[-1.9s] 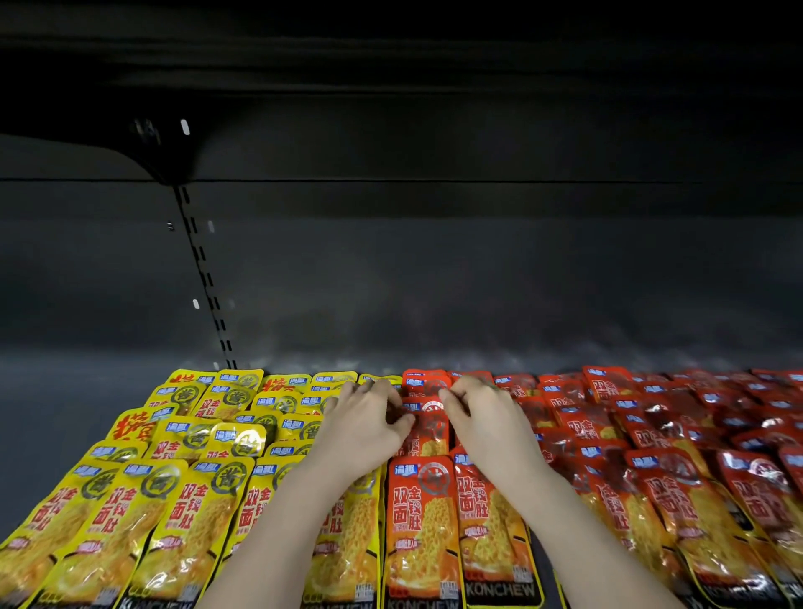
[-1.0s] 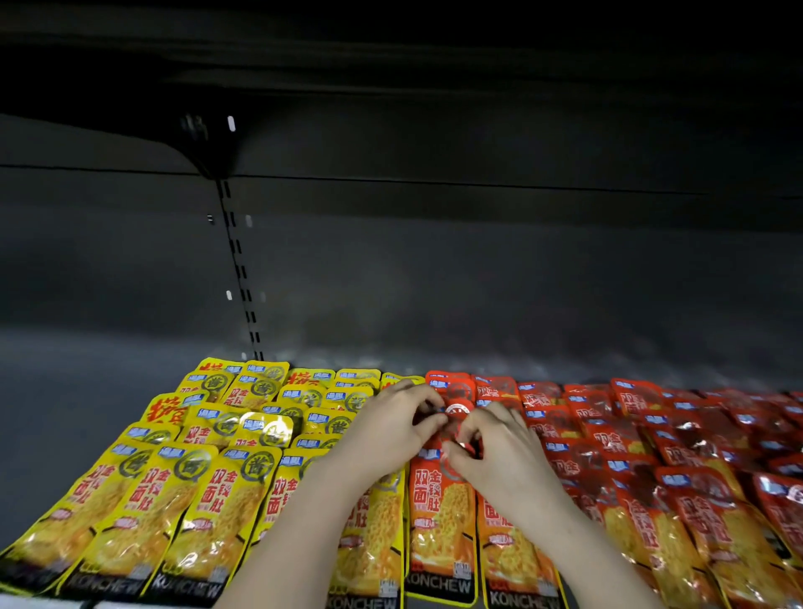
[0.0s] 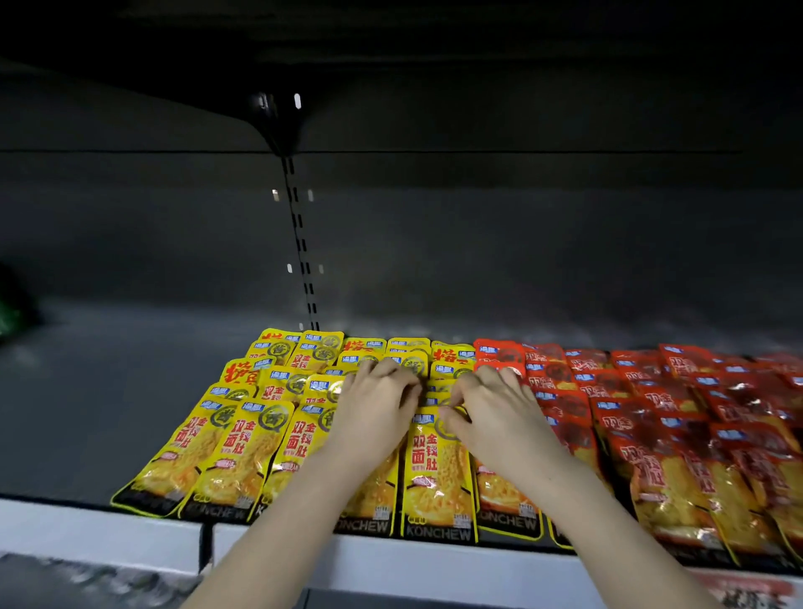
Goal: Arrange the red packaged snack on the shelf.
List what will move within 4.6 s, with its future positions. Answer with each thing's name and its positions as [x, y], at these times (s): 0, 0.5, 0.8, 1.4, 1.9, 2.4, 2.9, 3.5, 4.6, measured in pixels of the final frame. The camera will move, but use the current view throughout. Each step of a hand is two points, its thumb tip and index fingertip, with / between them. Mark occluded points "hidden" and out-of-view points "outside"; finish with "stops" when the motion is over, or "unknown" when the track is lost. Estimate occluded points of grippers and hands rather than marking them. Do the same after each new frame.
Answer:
yellow snack packet: [439, 398] [441, 398] [445, 383] [446, 382] [445, 396] [445, 398] [433, 400] [444, 394] [444, 394]
left hand: [418, 380]/[420, 377] [417, 373]/[428, 363] [434, 370]/[432, 368] [434, 357]/[435, 358] [442, 386]/[430, 381] [438, 367]/[438, 367] [425, 425]/[415, 403] [428, 398]/[424, 376] [380, 412]/[371, 391]
right hand: [440, 400]/[452, 395] [454, 380]/[458, 387] [464, 375]/[463, 380] [458, 362]/[461, 369] [449, 385]/[457, 387] [461, 372]/[466, 376] [428, 418]/[440, 400] [452, 398]/[458, 403] [379, 414]/[390, 404]

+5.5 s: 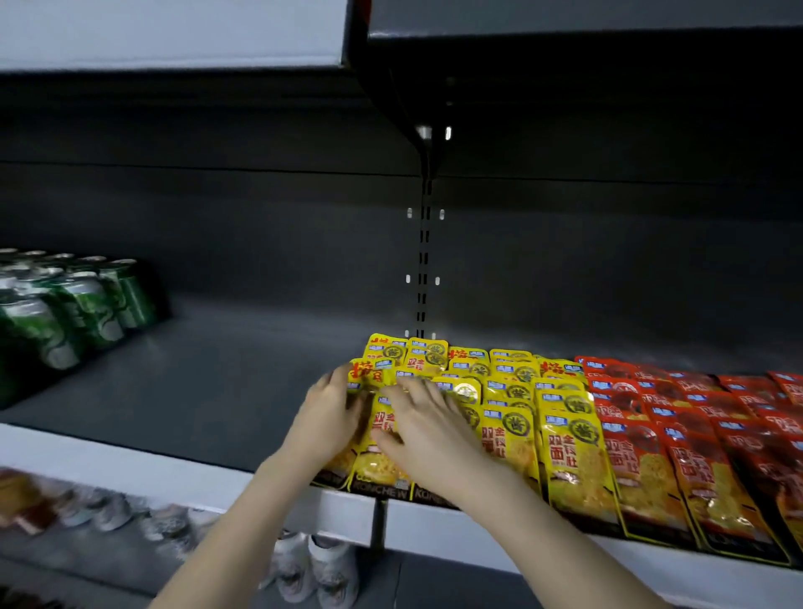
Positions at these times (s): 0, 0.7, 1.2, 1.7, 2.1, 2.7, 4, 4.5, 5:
left hand: [360, 395]/[358, 371] [350, 383]/[353, 367] [406, 368]/[405, 357] [405, 366]/[417, 354] [493, 373]/[508, 351] [790, 454]/[798, 424] outside outside outside/[793, 370]
right hand: [372, 426]/[381, 383] [382, 402]/[382, 374] [421, 380]/[422, 363] [437, 366]/[430, 359] [514, 384]/[502, 367] outside/[781, 436] outside outside outside

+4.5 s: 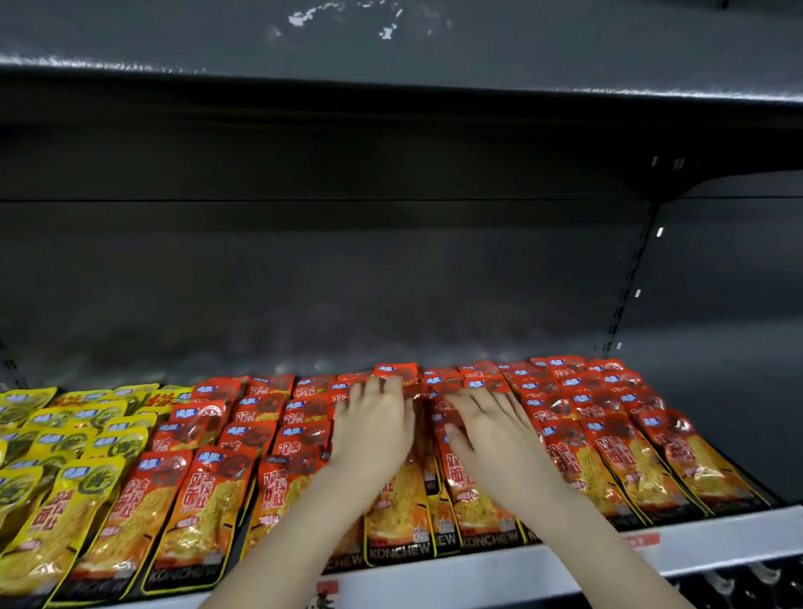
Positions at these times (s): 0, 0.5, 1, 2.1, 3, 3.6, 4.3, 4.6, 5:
left hand: [407, 396]/[396, 378] [373, 382]/[377, 364] [377, 381]/[384, 370] [377, 383]/[386, 372] [499, 454]/[499, 404] [496, 420]/[485, 402] [505, 425]/[491, 405] [481, 423]/[473, 396] [396, 527]/[365, 447]
right hand: [446, 423]/[442, 392] [411, 381]/[408, 377] [416, 379]/[417, 380] [428, 375]/[416, 377] [519, 451]/[522, 407] [513, 389]/[513, 386] [515, 385]/[508, 386] [496, 398]/[487, 381] [392, 495]/[399, 435]

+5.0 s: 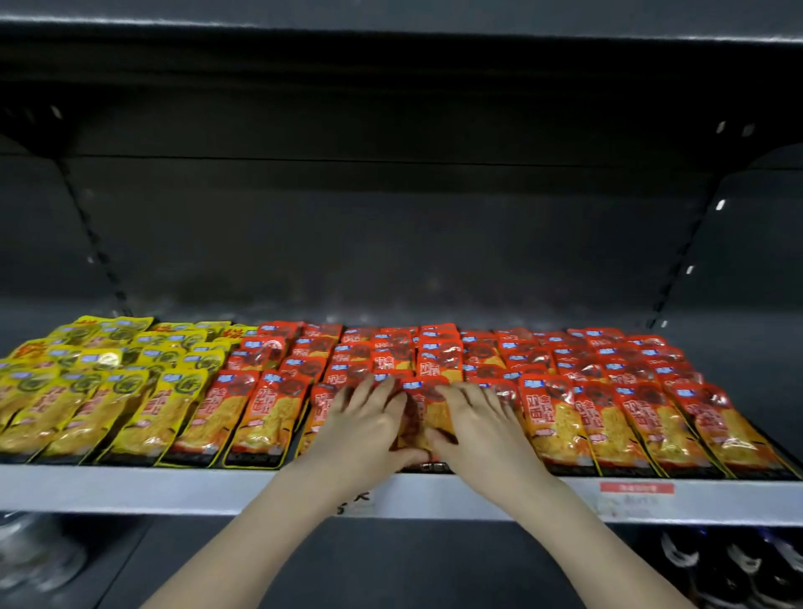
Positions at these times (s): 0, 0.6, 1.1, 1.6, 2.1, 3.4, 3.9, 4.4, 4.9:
left hand: [427, 448]/[403, 383] [451, 455]/[426, 394] [341, 423]/[325, 369] [349, 443]/[335, 371] [347, 441]/[335, 373] [259, 418]/[268, 390] [241, 414]/[260, 383] [239, 439]/[247, 391] [210, 412]/[217, 369]
right hand: [424, 421]/[434, 375] [457, 415]/[449, 393] [438, 411]/[431, 386] [387, 403]/[380, 386] [412, 398]/[395, 388] [269, 421]/[281, 378] [269, 414]/[283, 376] [259, 430]/[270, 376] [241, 412]/[252, 370]

